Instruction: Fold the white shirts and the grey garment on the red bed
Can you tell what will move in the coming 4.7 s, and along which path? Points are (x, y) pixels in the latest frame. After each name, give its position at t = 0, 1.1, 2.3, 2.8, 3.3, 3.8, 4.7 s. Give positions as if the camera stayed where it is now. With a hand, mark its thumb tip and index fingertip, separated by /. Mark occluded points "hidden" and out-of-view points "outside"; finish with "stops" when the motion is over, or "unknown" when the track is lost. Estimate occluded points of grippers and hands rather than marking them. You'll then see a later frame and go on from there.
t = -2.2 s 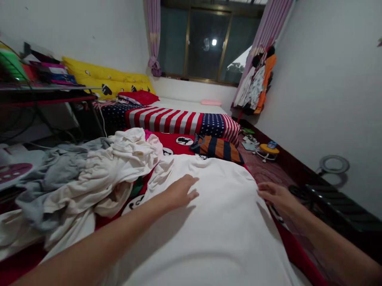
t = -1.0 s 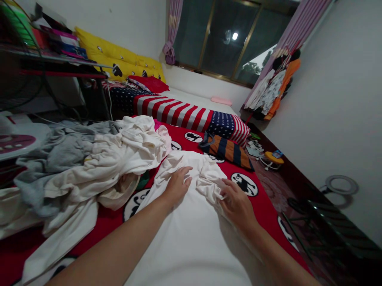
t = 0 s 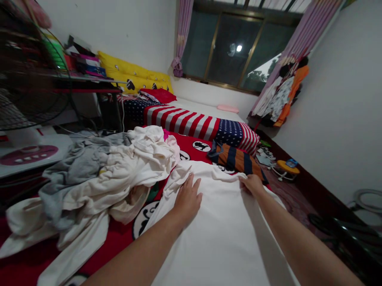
white shirt with pink print: (218, 226) (210, 221) (212, 239) (207, 246) (210, 245) (213, 254) (218, 270)
left hand: (200, 193)/(200, 178) (187, 174)/(184, 163) (185, 177)/(183, 166) (172, 167)/(175, 165) (169, 174)/(167, 171) (199, 172)/(199, 164) outside

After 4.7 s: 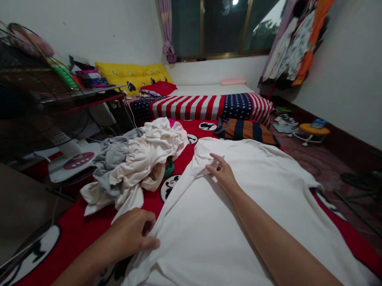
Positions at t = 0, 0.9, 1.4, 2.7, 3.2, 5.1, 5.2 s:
white shirt with pink print: (230, 214) (248, 211) (249, 208) (231, 190) (232, 187) (255, 207) (255, 207)
left hand: (156, 240)/(146, 235) (229, 268)/(221, 259) (228, 200)/(231, 195) (198, 205)/(192, 207) (200, 188)/(197, 192) (224, 214)/(227, 191) (224, 214)/(227, 191)
right hand: (207, 165)/(213, 152) (230, 150)/(231, 141) (237, 157)/(238, 148) (219, 130)/(218, 133) (219, 134)/(220, 137) (319, 183)/(310, 175) (317, 185)/(310, 177)

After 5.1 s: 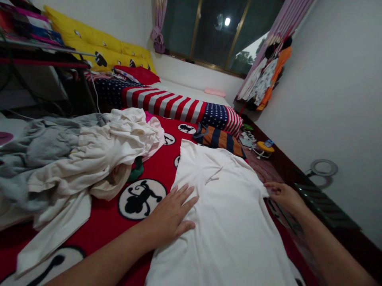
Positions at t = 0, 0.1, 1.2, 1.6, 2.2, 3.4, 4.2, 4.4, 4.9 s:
white shirt with pink print: (221, 214) (221, 215) (208, 229) (208, 223) (201, 212) (203, 204) (201, 228) (204, 228) (206, 203)
left hand: (193, 225)/(198, 199) (193, 225)/(198, 199) (191, 194)/(197, 178) (202, 177)/(208, 177) (204, 157)/(203, 156) (195, 167)/(191, 153) (171, 196)/(178, 195) (149, 267)/(174, 256) unknown
right hand: (269, 192)/(264, 185) (268, 195)/(263, 187) (269, 276)/(271, 266) unknown

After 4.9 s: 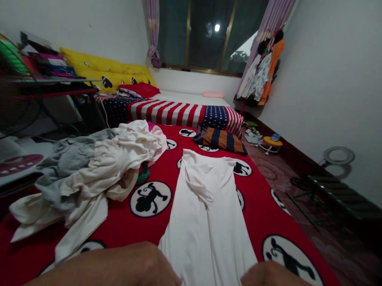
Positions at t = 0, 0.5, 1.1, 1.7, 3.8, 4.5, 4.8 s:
white shirt with pink print: (208, 198) (209, 181) (209, 193) (208, 189) (206, 191) (210, 184) (211, 188)

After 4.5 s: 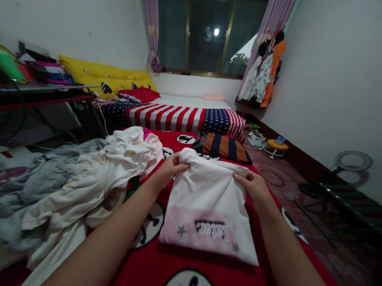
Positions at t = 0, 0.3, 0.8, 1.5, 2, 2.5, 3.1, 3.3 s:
white shirt with pink print: (209, 205) (211, 207) (209, 207) (205, 204) (207, 205) (207, 206) (207, 203) (206, 197)
left hand: (192, 169)/(191, 159) (194, 168)/(187, 158) (175, 199)/(170, 204) (155, 233)/(152, 239) (162, 232)/(158, 235) (204, 192)/(206, 180) (189, 177)/(185, 166) (179, 171)/(177, 164)
right hand: (233, 177)/(233, 174) (238, 178)/(236, 178) (223, 175)/(220, 173) (206, 189)/(203, 186) (207, 190)/(203, 186) (209, 187)/(205, 183) (221, 184)/(224, 174) (193, 238)/(186, 209)

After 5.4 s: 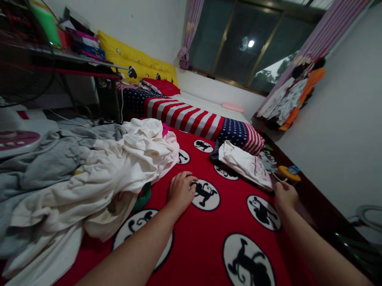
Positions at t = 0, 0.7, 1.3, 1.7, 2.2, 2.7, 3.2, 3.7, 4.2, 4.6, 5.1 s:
cream-white shirt with yellow print: (98, 175) (98, 175) (98, 175) (98, 175) (114, 176) (143, 229) (217, 219) (220, 223) (230, 237) (237, 245) (230, 236)
grey garment: (45, 163) (45, 163) (45, 163) (45, 163) (45, 163) (45, 163) (45, 163) (45, 163) (45, 163) (134, 209) (127, 181)
left hand: (193, 185)/(198, 181) (193, 188)/(198, 185) (194, 187)/(198, 185) (170, 152)/(174, 148) (127, 155)/(134, 149) (267, 236)/(290, 247) (192, 193)/(201, 171) (221, 203)/(230, 202) (192, 165)/(193, 165) (179, 200)/(187, 181) (108, 120)/(110, 116)

